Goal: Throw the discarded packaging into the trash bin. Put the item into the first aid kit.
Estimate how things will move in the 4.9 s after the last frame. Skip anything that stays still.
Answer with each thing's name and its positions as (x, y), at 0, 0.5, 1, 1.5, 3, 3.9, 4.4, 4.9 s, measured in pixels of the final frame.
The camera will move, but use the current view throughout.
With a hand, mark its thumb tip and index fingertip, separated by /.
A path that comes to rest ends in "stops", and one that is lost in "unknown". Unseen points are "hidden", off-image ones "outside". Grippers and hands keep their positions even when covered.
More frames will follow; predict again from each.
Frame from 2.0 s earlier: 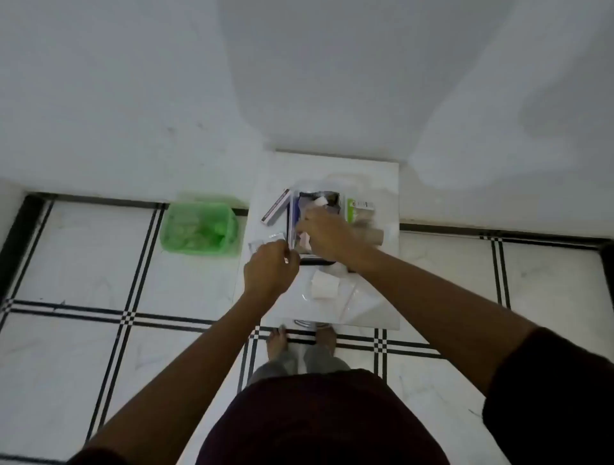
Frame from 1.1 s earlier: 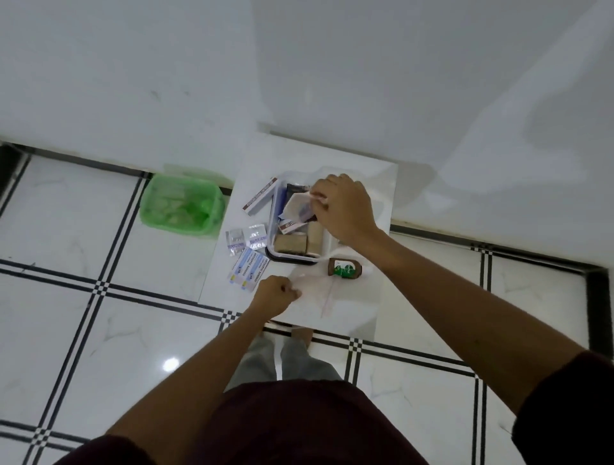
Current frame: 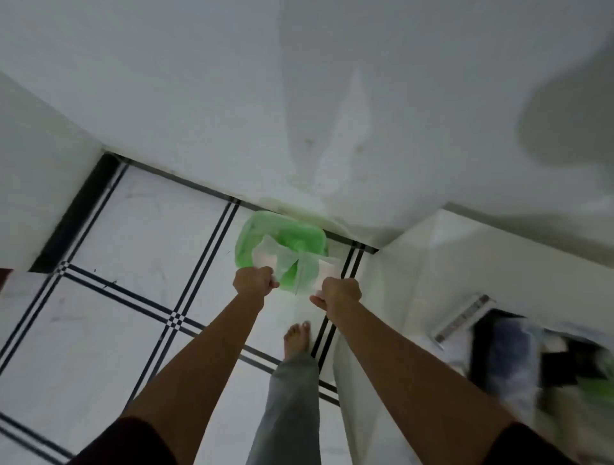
clear wrapper with white paper: (319, 271) (290, 254) stops
long white and red ointment box: (462, 319) (462, 319) (462, 319) (462, 319) (503, 314) (572, 445) (559, 445) (559, 445)
cotton swab pack with green end: (597, 388) (597, 388) (597, 388) (597, 388) outside (569, 390) (580, 420) outside
left hand: (271, 271)/(272, 278) (258, 261)/(256, 269) (336, 286)/(332, 270) outside/(514, 454) (486, 337)/(483, 308) (556, 439)/(545, 427) (480, 431)/(475, 418) (445, 402)/(434, 386)
right hand: (325, 288)/(332, 285) (290, 272)/(296, 274) (359, 289)/(357, 275) outside outside (564, 405)/(555, 357) (565, 419)/(559, 365) outside

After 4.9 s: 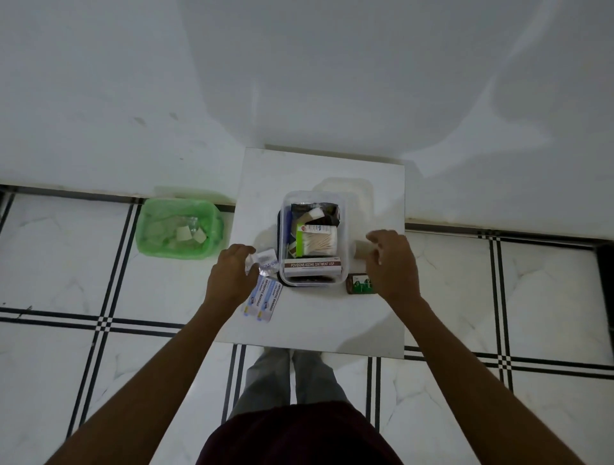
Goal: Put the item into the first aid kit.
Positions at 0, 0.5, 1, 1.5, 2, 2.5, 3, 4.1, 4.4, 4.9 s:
silver pill strip: (262, 261) (263, 259) (248, 239) (283, 214) (289, 213) (278, 214) hidden hidden hidden hidden
brown bottle with green label: (361, 284) (353, 284) (366, 238) (309, 206) (304, 212) (298, 210) (301, 211) (312, 211) stops
blue and white adhesive bandage strips: (263, 297) (263, 297) (263, 297) (263, 297) (263, 297) (263, 297) (263, 297) (266, 293) (262, 293) (243, 261)
tan bandage roll: (363, 249) (363, 249) hidden hidden hidden hidden hidden (361, 248) (358, 244) (353, 235)
left hand: (254, 269)/(252, 264) (259, 270)/(252, 246) (239, 237)/(239, 235) (272, 212)/(272, 210) (287, 220)/(283, 222) (279, 224)/(275, 225) (289, 216)/(276, 221) (276, 307)/(247, 288) (256, 289)/(253, 288) (239, 253)/(246, 256)
right hand: (374, 249)/(371, 235) (362, 302)/(355, 280) (358, 253)/(362, 224) (307, 211)/(301, 197) (310, 216)/(308, 210) (296, 216)/(294, 200) (315, 213)/(305, 207) (368, 256)/(363, 233) (366, 257)/(361, 241) (347, 250)/(350, 216)

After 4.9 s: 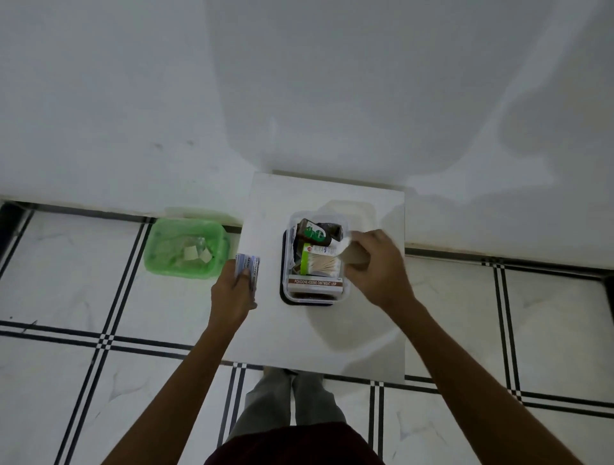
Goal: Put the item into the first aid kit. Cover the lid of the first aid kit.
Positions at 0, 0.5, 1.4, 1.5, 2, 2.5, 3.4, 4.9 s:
blue and white adhesive bandage strips: (248, 275) (286, 258) hidden hidden hidden hidden hidden hidden
tan bandage roll: (353, 253) (312, 281) (319, 284) (319, 284) (319, 284) (319, 284) hidden hidden
clear plastic first aid container: (317, 257) (317, 257) (317, 257) (317, 257) (317, 252) (279, 249) (304, 254) (305, 245)
black lid with first aid label: (284, 270) (284, 270) (284, 270) (284, 270) (284, 270) (322, 262) (304, 248) (305, 242)
left hand: (244, 268)/(250, 271) (279, 263)/(285, 251) (289, 246)/(281, 242) (291, 252)/(283, 250) (285, 257)/(290, 254) (246, 261)/(246, 248) (275, 238)/(279, 233) (276, 220)/(280, 240)
right hand: (347, 267)/(351, 235) (326, 284)/(315, 275) (352, 253)/(353, 261) (351, 258)/(351, 265) (352, 245)/(351, 255) (329, 279)/(344, 287) (272, 281)/(273, 266) (339, 223)/(337, 240)

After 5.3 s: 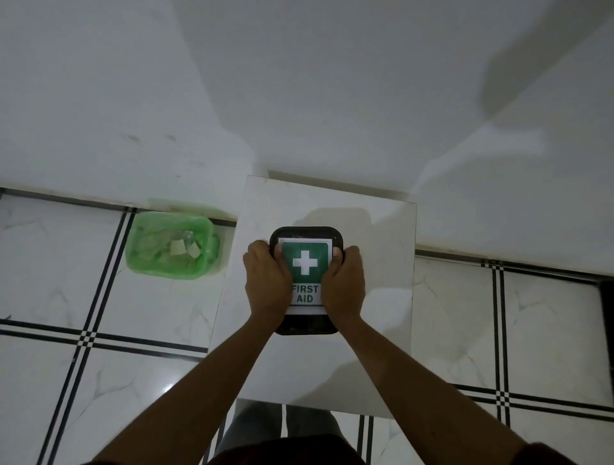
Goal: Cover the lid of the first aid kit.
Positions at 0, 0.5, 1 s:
left hand: (275, 245)/(274, 250) (303, 252)/(286, 231) (295, 274)/(282, 242)
right hand: (339, 249)/(337, 258) (304, 263)/(331, 235) (322, 267)/(336, 241)

